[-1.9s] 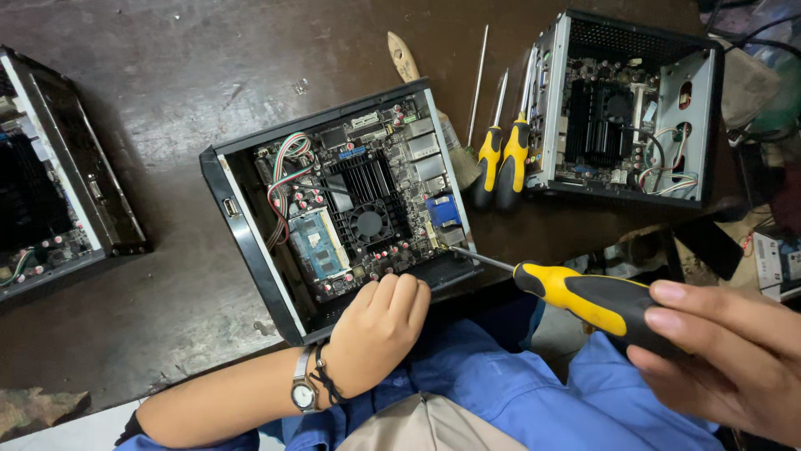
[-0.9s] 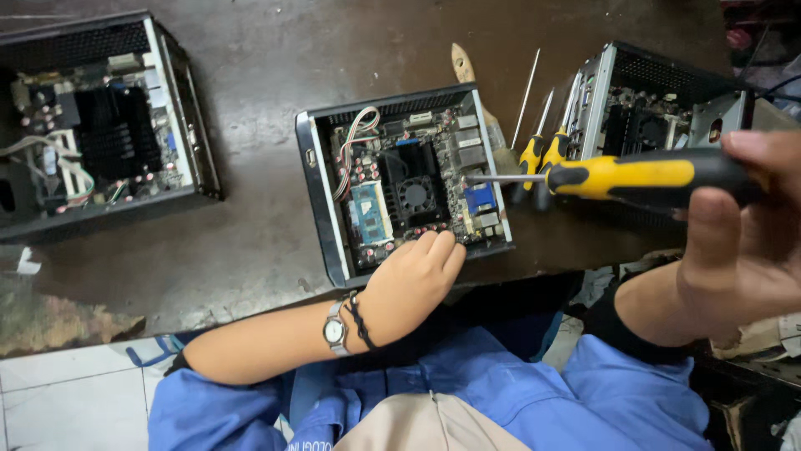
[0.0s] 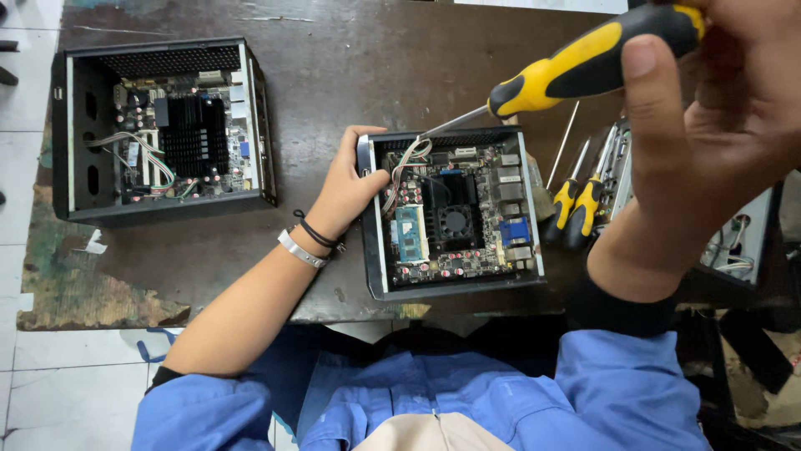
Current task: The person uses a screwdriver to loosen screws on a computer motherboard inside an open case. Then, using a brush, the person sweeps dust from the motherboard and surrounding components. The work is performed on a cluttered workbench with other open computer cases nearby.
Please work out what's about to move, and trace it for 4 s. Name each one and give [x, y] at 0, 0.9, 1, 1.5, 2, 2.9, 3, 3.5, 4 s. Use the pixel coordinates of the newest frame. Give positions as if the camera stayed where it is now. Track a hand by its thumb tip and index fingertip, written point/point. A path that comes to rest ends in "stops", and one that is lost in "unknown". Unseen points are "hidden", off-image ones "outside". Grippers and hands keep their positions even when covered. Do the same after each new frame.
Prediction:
large yellow and black screwdriver: [569, 69] [474, 118] [457, 121] [431, 125] [423, 124] [399, 106] [399, 118] [419, 101] [409, 89]
left hand: [383, 177]/[383, 138] [374, 185]/[378, 134] [373, 186]/[377, 135] [372, 185]/[378, 134] [373, 184]/[377, 134] [391, 159]/[392, 130] [396, 157]/[385, 110] [411, 135]/[404, 101] [404, 125]/[390, 111]
right hand: [644, 36]/[676, 3] [515, 134]/[540, 89] [492, 134]/[508, 94] [438, 139]/[445, 109] [429, 139]/[435, 104] [413, 103]/[384, 52] [410, 118]/[382, 70] [390, 122]/[400, 50] [388, 119]/[389, 45]

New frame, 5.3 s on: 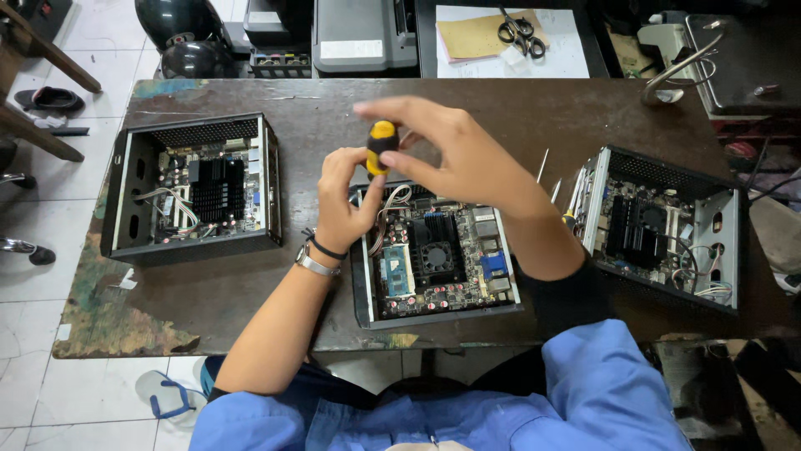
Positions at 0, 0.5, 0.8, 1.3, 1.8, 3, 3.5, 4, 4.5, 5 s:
large yellow and black screwdriver: [380, 145] [378, 157] [387, 165] [381, 152] [380, 143] [374, 154] [381, 147] [377, 159] stops
left hand: [380, 176]/[375, 164] [387, 177]/[373, 170] [395, 189]/[384, 160] [386, 175]/[381, 156] [386, 173]/[379, 152] [390, 177]/[371, 165] [393, 176]/[375, 162] [388, 180]/[363, 170] [392, 184]/[359, 163] [389, 185]/[362, 154]
right hand: [384, 156]/[360, 112] [368, 186]/[363, 113] [372, 175]/[377, 151] [375, 162]/[358, 132] [377, 159]/[355, 108] [371, 163]/[354, 126] [374, 166]/[368, 112] [364, 180]/[379, 139] [363, 175]/[378, 137] [366, 174]/[376, 133]

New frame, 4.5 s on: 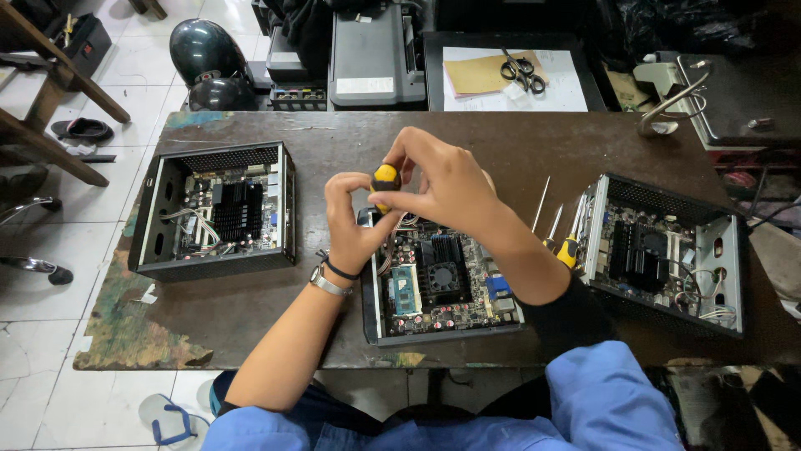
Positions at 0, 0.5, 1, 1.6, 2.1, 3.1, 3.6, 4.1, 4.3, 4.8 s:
large yellow and black screwdriver: [386, 183] [387, 179] [394, 173] [404, 167] [457, 142] [474, 141] [503, 239] [488, 230] [485, 240] [463, 236]
left hand: [400, 207]/[370, 187] [397, 208]/[373, 180] [383, 201]/[385, 176] [367, 179]/[378, 167] [398, 207]/[390, 191] [399, 203]/[395, 203] [398, 199]/[394, 206] [397, 200]/[397, 199] stops
right hand: [374, 197]/[388, 163] [376, 197]/[386, 160] [382, 197]/[383, 156] [396, 178]/[394, 146] [454, 136]/[468, 106] [475, 135]/[496, 108] [440, 235]/[430, 230] [417, 252]/[403, 237] [416, 263]/[391, 246] [409, 262]/[409, 266]

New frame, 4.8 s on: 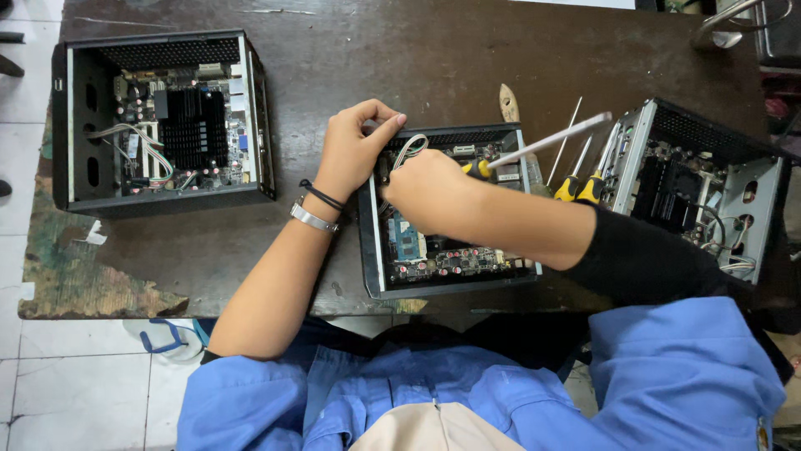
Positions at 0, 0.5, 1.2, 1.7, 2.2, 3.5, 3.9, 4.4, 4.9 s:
large yellow and black screwdriver: [478, 168] [489, 177] [600, 169] [568, 157] [568, 143] [529, 122] [635, 139] [611, 150] [581, 117]
left hand: [402, 119]/[402, 117] [404, 119]/[403, 120] [405, 118]/[401, 118] [405, 117]/[401, 119] [403, 116]/[398, 117] [409, 116]/[405, 120] [425, 128]/[427, 128] [430, 140]/[434, 138] [420, 130]/[420, 127]
right hand: [412, 196]/[411, 201] [412, 188]/[424, 198] [503, 174]/[504, 152] [479, 166]/[494, 151] [478, 160]/[483, 147] [494, 112]/[490, 115] [732, 126]/[782, 135] [696, 149]/[744, 152] [615, 110]/[661, 80]

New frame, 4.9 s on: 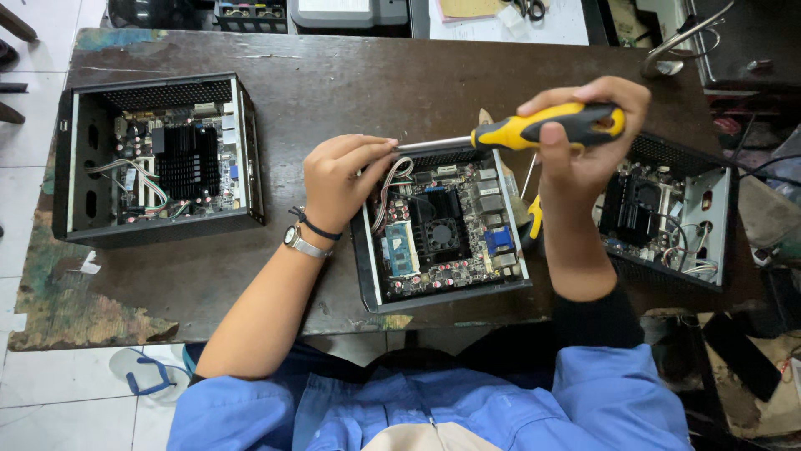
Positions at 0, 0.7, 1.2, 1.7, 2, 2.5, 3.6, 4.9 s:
large yellow and black screwdriver: [526, 130] [592, 121] [561, 135] [557, 139] [553, 138] [546, 135] [455, 110] [481, 125]
left hand: [396, 151]/[395, 149] [407, 176]/[397, 161] [375, 178]/[378, 178] [375, 180]/[383, 176] [376, 181]/[383, 176] [376, 179]/[382, 176] [375, 180]/[379, 178] [374, 179]/[373, 185]
right hand: [550, 122]/[586, 97] [629, 84]/[650, 74] [562, 109]/[585, 101] [567, 115]/[593, 107] [569, 112]/[595, 104] [556, 109]/[578, 104] [418, 126]/[450, 96] [457, 105]/[512, 81]

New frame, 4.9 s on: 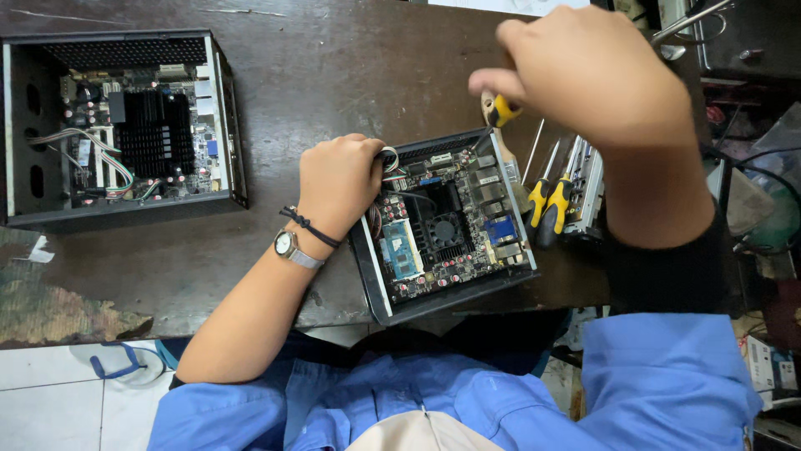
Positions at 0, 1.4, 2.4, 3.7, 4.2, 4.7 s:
large yellow and black screwdriver: [498, 108] [519, 114] [534, 110] [538, 108] [546, 109] [530, 104]
left hand: [372, 162]/[370, 167] [496, 150]/[485, 93] [539, 146]/[528, 97] [534, 144]/[519, 118] [540, 149]/[537, 97] [524, 134]/[528, 95]
right hand: [473, 84]/[536, 61] [525, 116]/[510, 66] [580, 114]/[536, 82] [527, 98]/[567, 87] [536, 113]/[545, 95] [543, 121]/[517, 72]

